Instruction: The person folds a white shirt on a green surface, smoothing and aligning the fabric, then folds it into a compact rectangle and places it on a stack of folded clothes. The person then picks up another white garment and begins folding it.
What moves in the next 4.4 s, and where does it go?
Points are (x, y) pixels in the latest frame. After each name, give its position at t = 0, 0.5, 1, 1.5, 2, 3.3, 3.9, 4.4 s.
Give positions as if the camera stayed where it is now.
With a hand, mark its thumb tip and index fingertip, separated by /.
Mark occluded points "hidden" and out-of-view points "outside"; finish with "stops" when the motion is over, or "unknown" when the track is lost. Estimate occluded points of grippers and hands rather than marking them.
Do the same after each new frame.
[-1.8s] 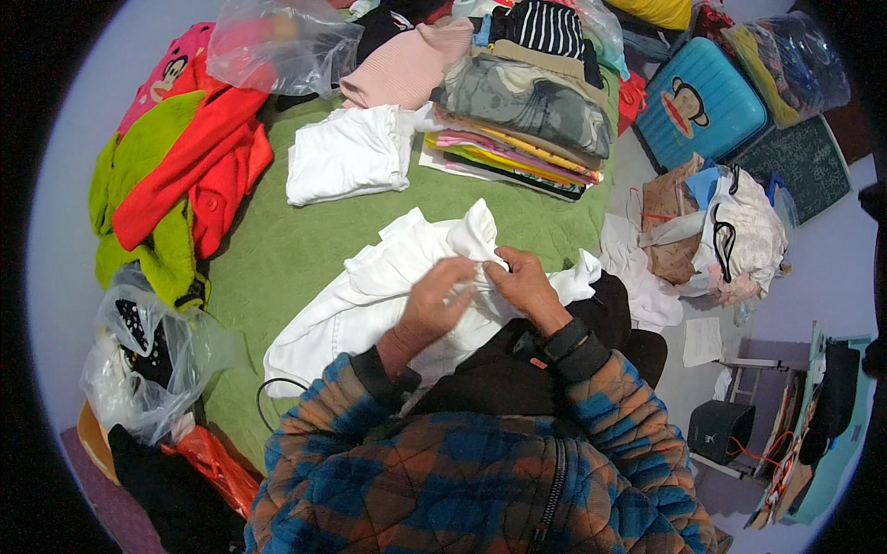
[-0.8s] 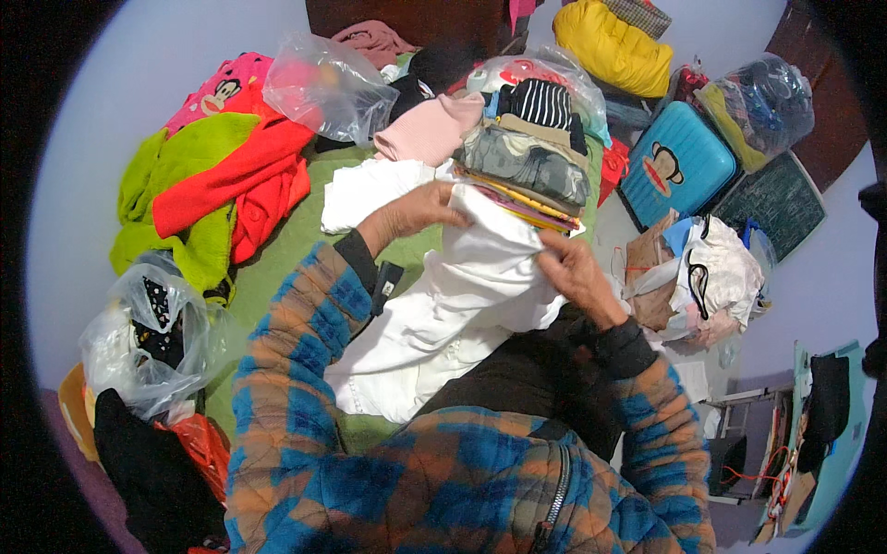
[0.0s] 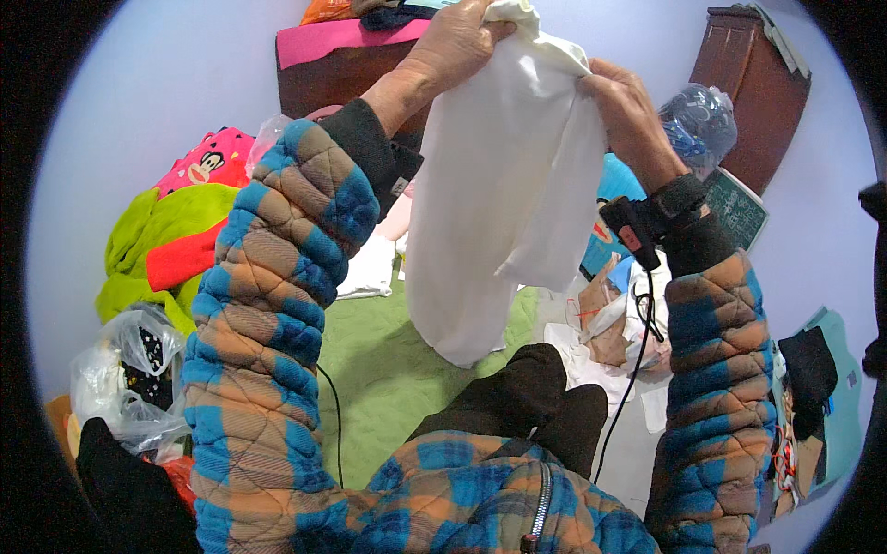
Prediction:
white shirt: (496, 180) (484, 198) (481, 214) (516, 238) (553, 215) (398, 349) (394, 338) (397, 335)
left hand: (504, 17)/(503, 10) (507, 12)/(518, 4) (532, 27)/(546, 18) (514, 178)/(509, 135) (449, 327)/(451, 314) (294, 309)/(293, 302) (356, 350)/(354, 329) (387, 362)/(389, 352)
right hand: (581, 82)/(567, 90) (546, 103)/(537, 100) (536, 91)/(538, 92) (567, 45)/(552, 46) (618, 35)/(604, 21) (509, 298)/(509, 298) (481, 342)/(481, 322) (448, 359)/(446, 357)

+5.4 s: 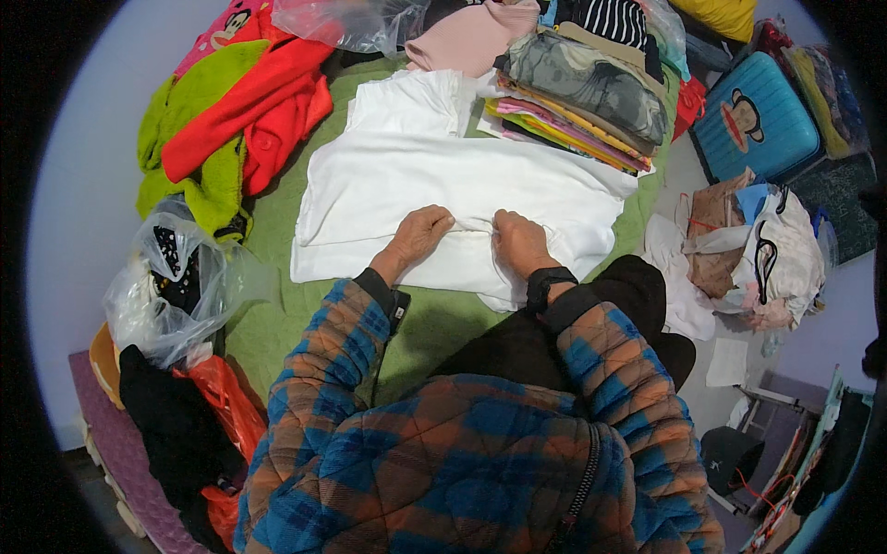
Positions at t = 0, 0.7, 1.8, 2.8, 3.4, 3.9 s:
white shirt: (464, 201) (463, 199) (454, 208) (436, 215) (437, 214) (451, 204)
left hand: (453, 225)/(448, 222) (448, 225)/(449, 219) (375, 204)/(378, 197) (337, 268)/(332, 253) (299, 256)/(299, 269) (308, 195)/(317, 202)
right hand: (494, 237)/(500, 227) (499, 227)/(506, 213) (501, 218)/(496, 209) (477, 285)/(475, 277) (480, 266)/(486, 259) (494, 244)/(512, 253)

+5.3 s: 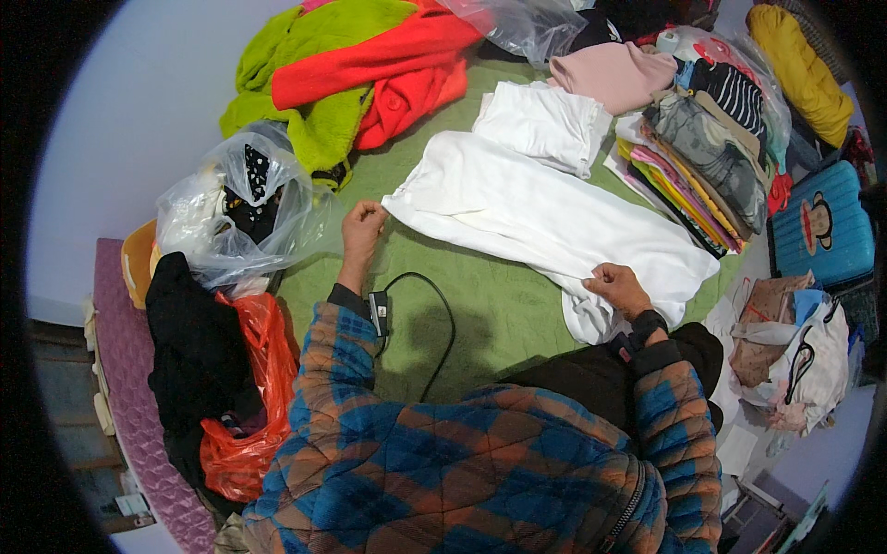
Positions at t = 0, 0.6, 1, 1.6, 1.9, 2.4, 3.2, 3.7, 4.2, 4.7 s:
left hand: (386, 209)/(383, 211) (378, 214)/(375, 215) (388, 226)/(386, 224) (396, 209)/(397, 192) (392, 205)/(394, 198) (386, 192)/(389, 185) (390, 200)/(395, 192) (387, 208)/(390, 196) (378, 226)/(375, 218) (382, 269)/(383, 259)
right hand: (586, 283)/(596, 288) (593, 281)/(601, 287) (590, 298)/(602, 299) (596, 287)/(606, 290) (597, 278)/(606, 279) (549, 306)/(555, 300) (556, 289)/(556, 283) (549, 285)/(550, 282) (555, 279)/(557, 275) (546, 302)/(543, 300)

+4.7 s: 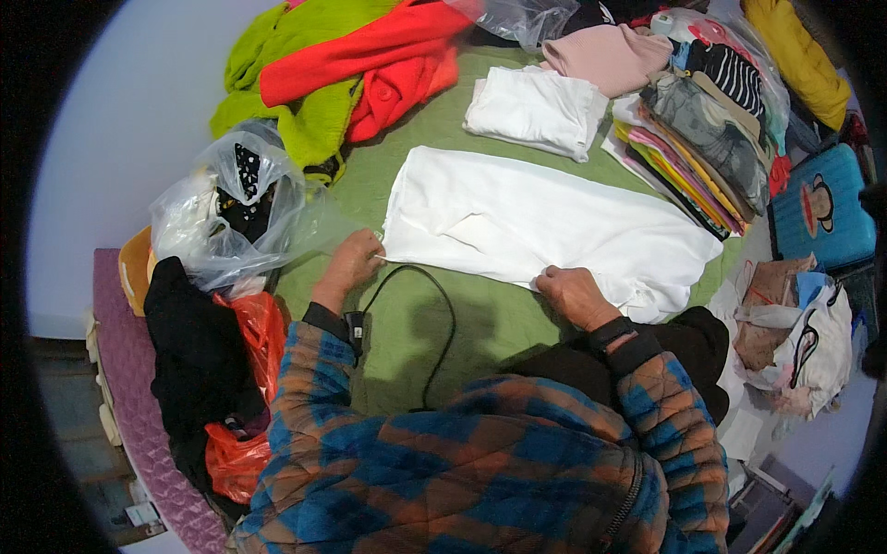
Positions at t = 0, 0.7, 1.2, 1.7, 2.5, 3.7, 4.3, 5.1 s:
white shirt: (547, 226) (552, 224) (553, 224) (560, 228) (566, 227) (568, 226) stops
left hand: (380, 262)/(380, 252) (416, 233)/(414, 229) (419, 198)/(418, 193) (444, 186)/(445, 182) (390, 174)/(385, 166) (387, 155)/(378, 149) (391, 155)/(382, 150) (397, 152)/(388, 147)
right hand: (548, 289)/(544, 287) (548, 289)/(550, 286) (548, 285)/(553, 283) (548, 286)/(554, 281) (556, 282)/(557, 279) (615, 264)/(625, 253) (570, 284)/(576, 274) (587, 258)/(589, 251)

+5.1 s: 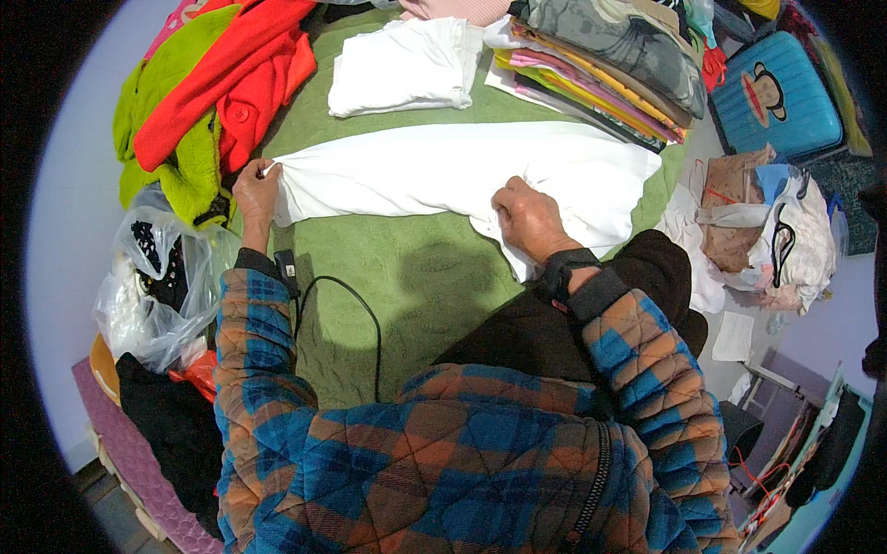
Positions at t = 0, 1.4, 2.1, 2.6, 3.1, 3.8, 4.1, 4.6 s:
left hand: (276, 165)/(267, 163) (271, 184)/(262, 182) (273, 181)/(265, 179) (265, 173)/(256, 171) (253, 191)/(245, 189) (270, 199)/(262, 197) (273, 202)/(267, 200) (272, 207)/(266, 204)
right hand: (501, 211)/(501, 203) (481, 239)/(480, 233) (485, 223)/(483, 217) (477, 224)/(480, 222) (471, 256)/(464, 253) (497, 206)/(494, 199) (490, 201)/(495, 195) (488, 206)/(492, 203)

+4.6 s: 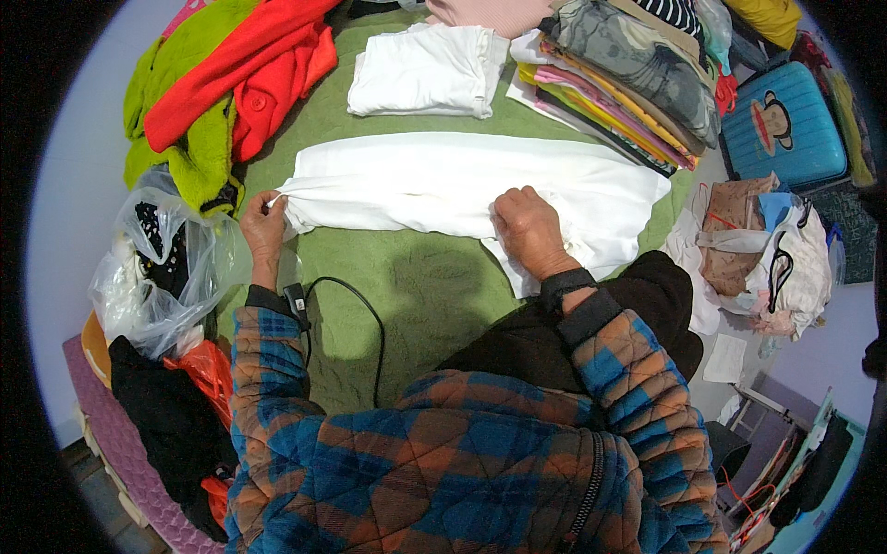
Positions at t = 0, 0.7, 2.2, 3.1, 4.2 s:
white shirt: (478, 186) (480, 185) (474, 186) (484, 184) (586, 69)
left hand: (281, 200)/(275, 197) (284, 201)/(277, 197) (263, 189)/(255, 185) (240, 155)/(231, 150) unknown
right hand: (500, 218)/(505, 215) (499, 218)/(509, 213) (501, 214)/(505, 217) (541, 207)/(549, 204) (771, 162)/(768, 157)

